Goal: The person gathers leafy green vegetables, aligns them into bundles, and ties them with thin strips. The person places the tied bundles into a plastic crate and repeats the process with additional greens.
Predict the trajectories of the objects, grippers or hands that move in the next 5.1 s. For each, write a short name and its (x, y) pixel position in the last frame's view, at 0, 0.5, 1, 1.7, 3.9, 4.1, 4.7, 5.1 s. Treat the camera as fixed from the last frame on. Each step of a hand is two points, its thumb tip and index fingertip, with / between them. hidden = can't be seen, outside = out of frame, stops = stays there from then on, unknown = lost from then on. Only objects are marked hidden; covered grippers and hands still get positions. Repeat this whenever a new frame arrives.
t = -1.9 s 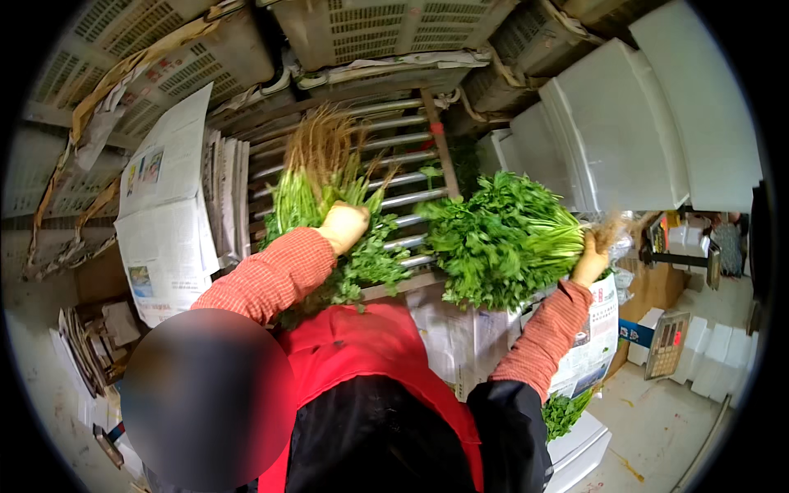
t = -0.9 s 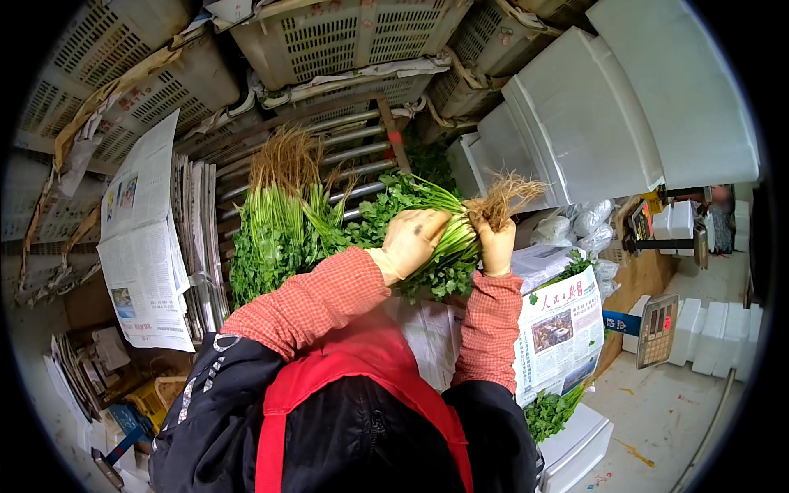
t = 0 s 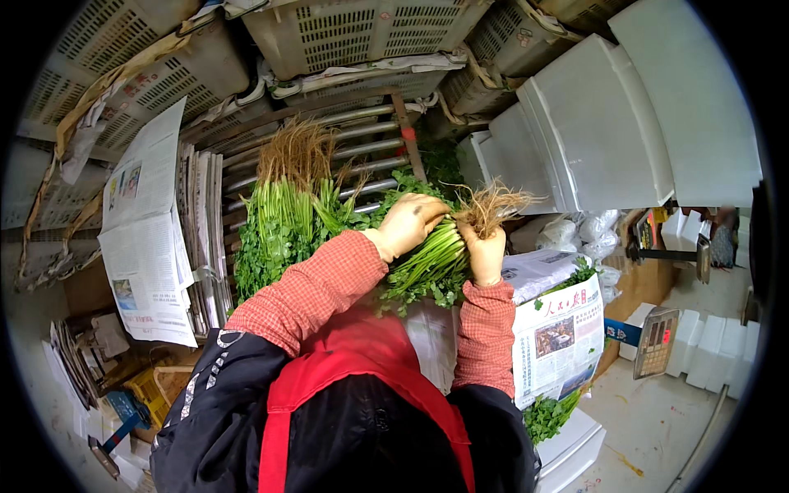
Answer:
bunch of leafy greens with roots: (438, 246) (454, 240) (494, 218) (495, 204) (419, 235) (422, 231) (421, 238) (479, 217)
loose pile of leafy greens with roots: (290, 212) (290, 212) (288, 210) (265, 206) stops
left hand: (441, 218)/(448, 208) (391, 209)/(394, 202) (357, 231)/(351, 233) (432, 238)/(440, 185) (456, 175)/(455, 187) (463, 143)/(461, 158) (444, 194)/(455, 180) (390, 137)/(398, 130)
right hand: (460, 225)/(462, 216) (511, 227)/(510, 221) (571, 219)/(562, 213) (544, 211)/(545, 205) (438, 232)/(450, 221) (445, 223)/(455, 215) (453, 220)/(458, 211) (560, 208)/(555, 204)

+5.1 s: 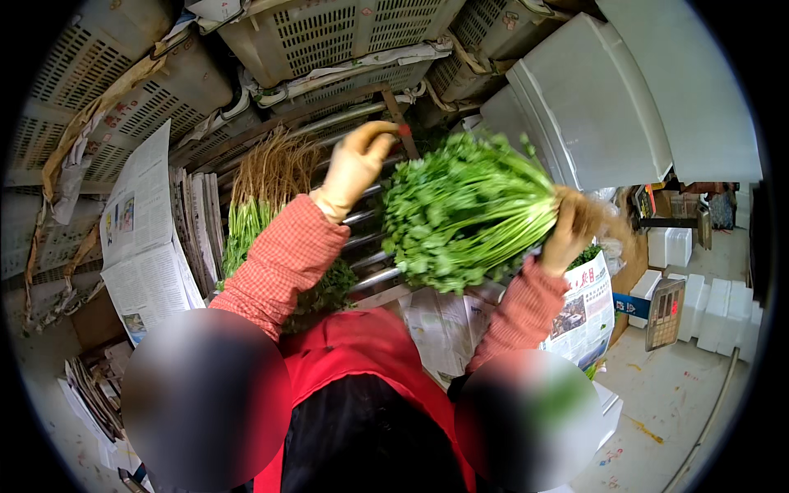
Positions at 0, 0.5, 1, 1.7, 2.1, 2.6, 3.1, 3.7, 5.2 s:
bunch of leafy greens with roots: (487, 212) (500, 283) (420, 272) (409, 257) (405, 232) (401, 233) (394, 229) (445, 240) (567, 380)
left hand: (388, 139)/(395, 130) (378, 186)/(381, 187) (379, 170)/(377, 161) (386, 175)/(384, 179) (403, 225)/(373, 211) (401, 223)/(372, 210) (393, 220)/(386, 209) (437, 244)/(434, 226) (565, 373)/(579, 357)
right hand: (567, 197)/(561, 193) (522, 210)/(516, 183) (424, 212)/(423, 213) (410, 194)/(410, 193) (411, 176)/(413, 169) (424, 208)/(432, 200) (410, 219)/(427, 213) (445, 252)/(474, 221) (570, 377)/(582, 376)

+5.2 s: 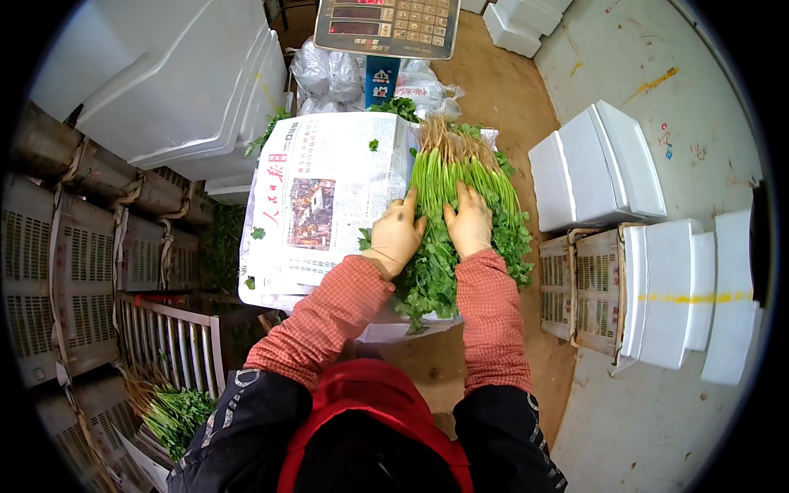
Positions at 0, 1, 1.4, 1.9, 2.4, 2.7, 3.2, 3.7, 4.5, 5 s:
bunch of leafy greens with roots: (454, 210) (426, 212) (435, 210) (420, 216) (417, 201) stops
loose pile of leafy greens with roots: (170, 409) (170, 409) (170, 409) (170, 409) (170, 409) (178, 410) (166, 416) (147, 416) (105, 423) (105, 423)
left hand: (423, 219)/(409, 188) (369, 250)/(363, 228) (415, 259)/(410, 223) (396, 263)/(391, 228) (203, 418)/(193, 417) (169, 418)/(159, 432) (174, 426)/(178, 421) (166, 378)/(161, 371) (197, 354)/(189, 341) (184, 351)/(176, 341)
right hand: (448, 205)/(463, 182) (438, 182)/(441, 158) (434, 172)/(436, 171) (429, 72)/(425, 70) (194, 294)/(194, 294) (192, 383)/(186, 369) (175, 391)/(178, 386) (173, 314)/(174, 304) (168, 325)/(164, 315) (167, 324)/(168, 318)

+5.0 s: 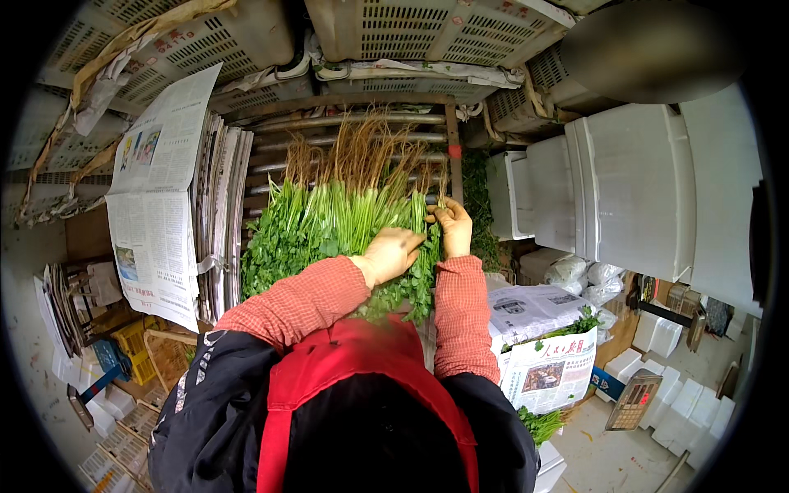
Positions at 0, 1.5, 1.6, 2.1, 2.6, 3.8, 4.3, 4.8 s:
bunch of leafy greens with roots: hidden hidden hidden (432, 242) (413, 250) (395, 247) (398, 249) (391, 253)
left hand: (418, 251)/(425, 233) (404, 225)/(405, 219) (406, 227)/(407, 219) (381, 225)/(375, 220) (400, 225)/(388, 220) (387, 226)/(376, 221) (387, 224)/(379, 217) (382, 222)/(378, 217)
right hand: (438, 207)/(439, 198) (448, 214)/(451, 207) (433, 198)/(446, 192) (440, 202)/(441, 197) (415, 205)/(414, 210) (400, 201)/(410, 200) (405, 204)/(408, 201) (393, 211)/(390, 209)

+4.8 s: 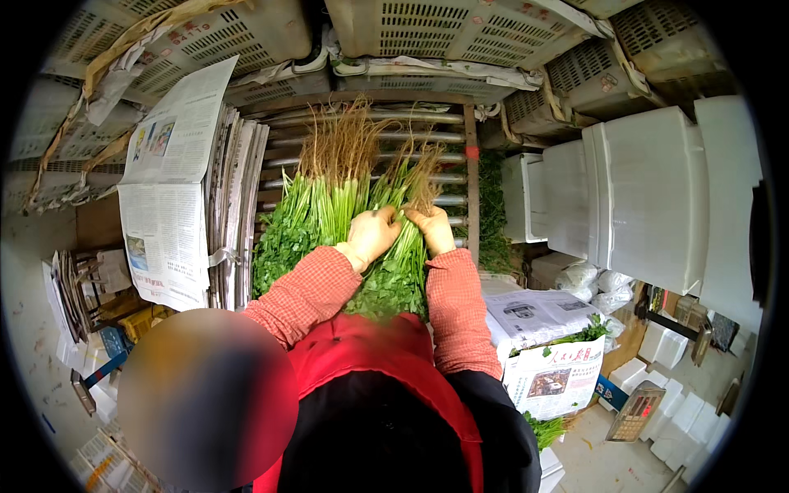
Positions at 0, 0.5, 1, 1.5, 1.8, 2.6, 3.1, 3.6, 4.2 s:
bunch of leafy greens with roots: (404, 253) (443, 257) (457, 268) (431, 232) (412, 218) (412, 215) (413, 222) (407, 229) (404, 221)
left hand: (396, 222)/(392, 216) (373, 200)/(377, 199) (334, 117)/(355, 123) (410, 231)/(412, 229) (375, 203)/(375, 195) (391, 193)/(382, 182) (406, 178)/(398, 173) (413, 140)/(422, 145) (384, 209)/(363, 194)
right hand: (408, 210)/(405, 209) (486, 234)/(475, 226) (512, 245)/(508, 239) (445, 171)/(447, 178) (427, 168)/(431, 170) (412, 159)/(415, 157) (411, 166)/(413, 162) (414, 160)/(412, 159) (420, 163)/(411, 162)

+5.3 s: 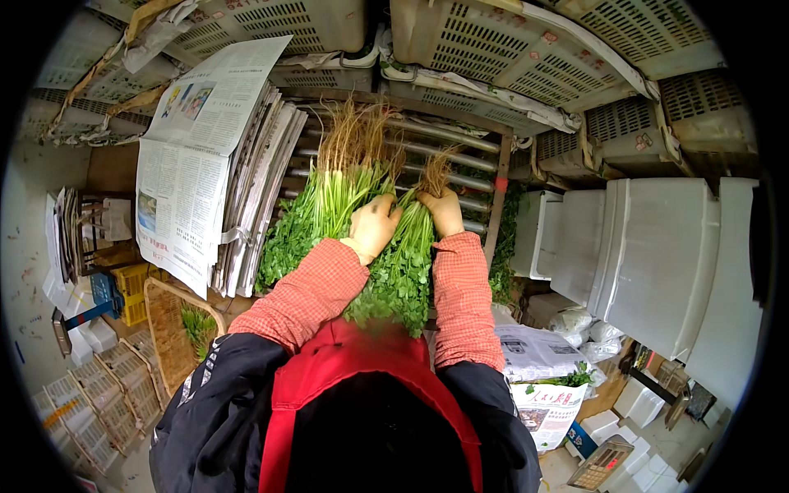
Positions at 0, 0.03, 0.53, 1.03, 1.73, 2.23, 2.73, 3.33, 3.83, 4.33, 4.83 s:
bunch of leafy greens with roots: (409, 244) (409, 244) (407, 248) (414, 246) (406, 235) (402, 240) (399, 240) (466, 280) (572, 303) (495, 339) (435, 277)
left hand: (396, 207)/(388, 191) (398, 206)/(390, 190) (408, 209)/(404, 200) (411, 215)/(411, 206) (394, 206)/(391, 201) (391, 197)/(381, 185) (395, 204)/(391, 193) (376, 207)/(372, 204) (370, 182)/(364, 177) (516, 309)/(523, 277) (445, 269)/(423, 245)
right hand: (420, 193)/(420, 189) (420, 194)/(420, 190) (419, 204)/(424, 196) (425, 203)/(426, 199) (408, 194)/(409, 188) (414, 194)/(415, 192) (403, 192)/(406, 186) (535, 256)/(536, 247) (616, 305)/(620, 301) (540, 294)/(534, 287) (462, 241)/(477, 232)

